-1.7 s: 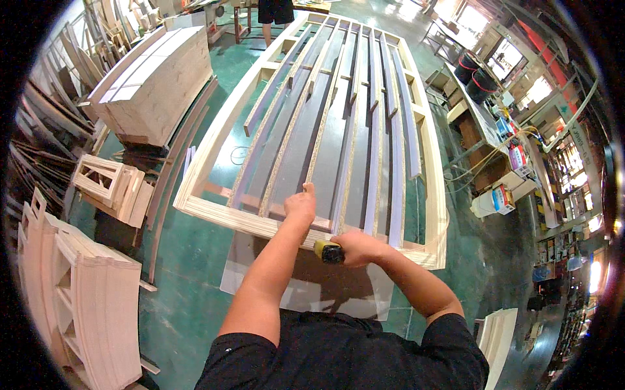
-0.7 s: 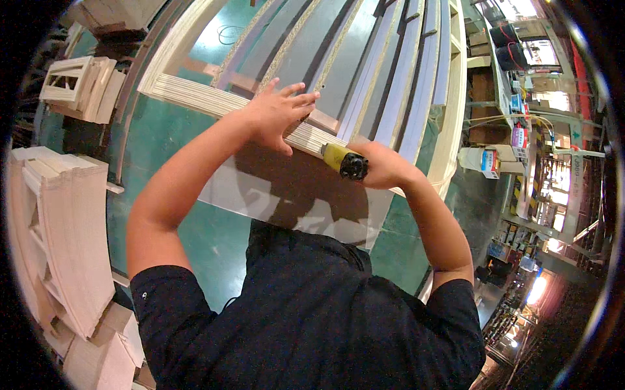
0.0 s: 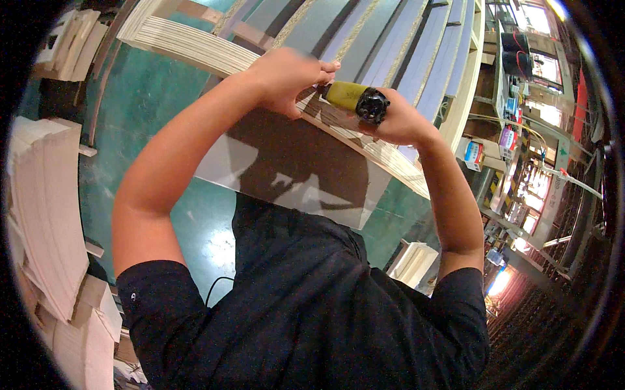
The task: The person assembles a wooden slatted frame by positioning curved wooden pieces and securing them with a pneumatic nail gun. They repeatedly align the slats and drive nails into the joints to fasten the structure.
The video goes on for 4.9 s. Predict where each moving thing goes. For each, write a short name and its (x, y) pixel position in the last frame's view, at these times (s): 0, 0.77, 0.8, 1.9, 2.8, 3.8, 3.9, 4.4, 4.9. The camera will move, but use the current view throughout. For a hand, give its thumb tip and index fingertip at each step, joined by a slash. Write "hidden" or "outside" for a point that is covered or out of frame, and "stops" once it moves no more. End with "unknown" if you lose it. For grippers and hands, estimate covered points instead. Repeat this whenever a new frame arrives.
yellow and black pneumatic nail gun: (357, 99) (356, 107) (356, 109) (309, 56) (327, 97) (325, 120) (322, 120) (304, 114) (327, 123)
left hand: (291, 113)/(328, 77) (288, 114)/(327, 72) (288, 110)/(328, 66) (259, 86)/(285, 45) (249, 85)/(283, 37) (241, 18)/(246, 1) (241, 16)/outside (235, 20)/outside (220, 60)/(245, 5)
right hand: (356, 128)/(353, 107) (358, 135)/(355, 115) (359, 137)/(355, 117) (307, 88)/(303, 73) (333, 124)/(331, 112) (333, 137)/(333, 121) (332, 137)/(332, 122) (319, 135)/(318, 117) (334, 142)/(333, 122)

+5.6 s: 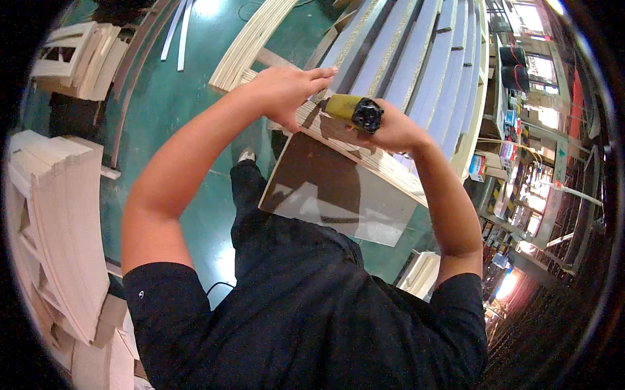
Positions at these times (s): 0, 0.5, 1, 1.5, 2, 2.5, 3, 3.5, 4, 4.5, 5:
yellow and black pneumatic nail gun: (354, 111) (356, 111) (352, 109) (351, 114) (375, 234) (379, 271) (405, 257) (416, 250) (459, 171) (465, 147) (468, 111)
left hand: (292, 127)/(326, 79) (291, 126)/(327, 79) (291, 126)/(328, 79) (290, 125)/(326, 78) (299, 106)/(315, 73) (368, 110)/(372, 102) (411, 251)/(405, 247) (444, 218)/(443, 214) (470, 172)/(468, 167) (490, 98)/(488, 94) (496, 55)/(494, 52)
right hand: (352, 138)/(349, 122) (359, 138)/(344, 119) (353, 135)/(340, 117) (354, 140)/(348, 123) (382, 246)/(378, 233) (372, 279)/(377, 269) (400, 262)/(404, 257) (412, 250)/(411, 251) (456, 170)/(456, 170) (463, 147)/(462, 147) (467, 110)/(466, 113)

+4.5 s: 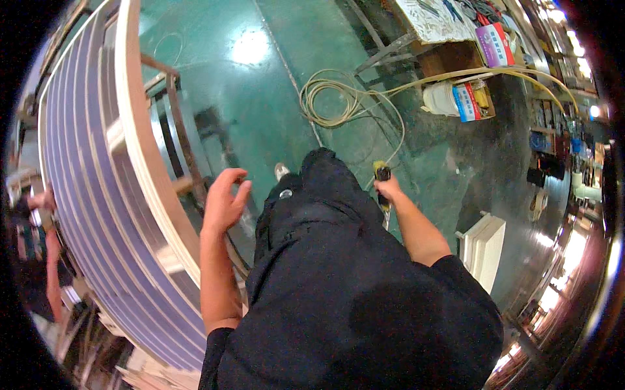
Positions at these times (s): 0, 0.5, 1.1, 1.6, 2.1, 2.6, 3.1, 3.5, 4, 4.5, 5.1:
yellow and black pneumatic nail gun: (382, 175) (354, 93) outside outside (69, 35) (74, 32) (85, 35) stops
left hand: (247, 184)/(242, 174) (192, 39)/(188, 38) (108, 20)/(101, 24) (105, 26)/(98, 33) (111, 13)/(106, 26) (110, 17)/(100, 37) stops
right hand: (373, 184)/(375, 182) (348, 100)/(352, 102) outside outside (76, 23)/(70, 37) (70, 33)/(74, 37) (79, 37)/(87, 35) stops

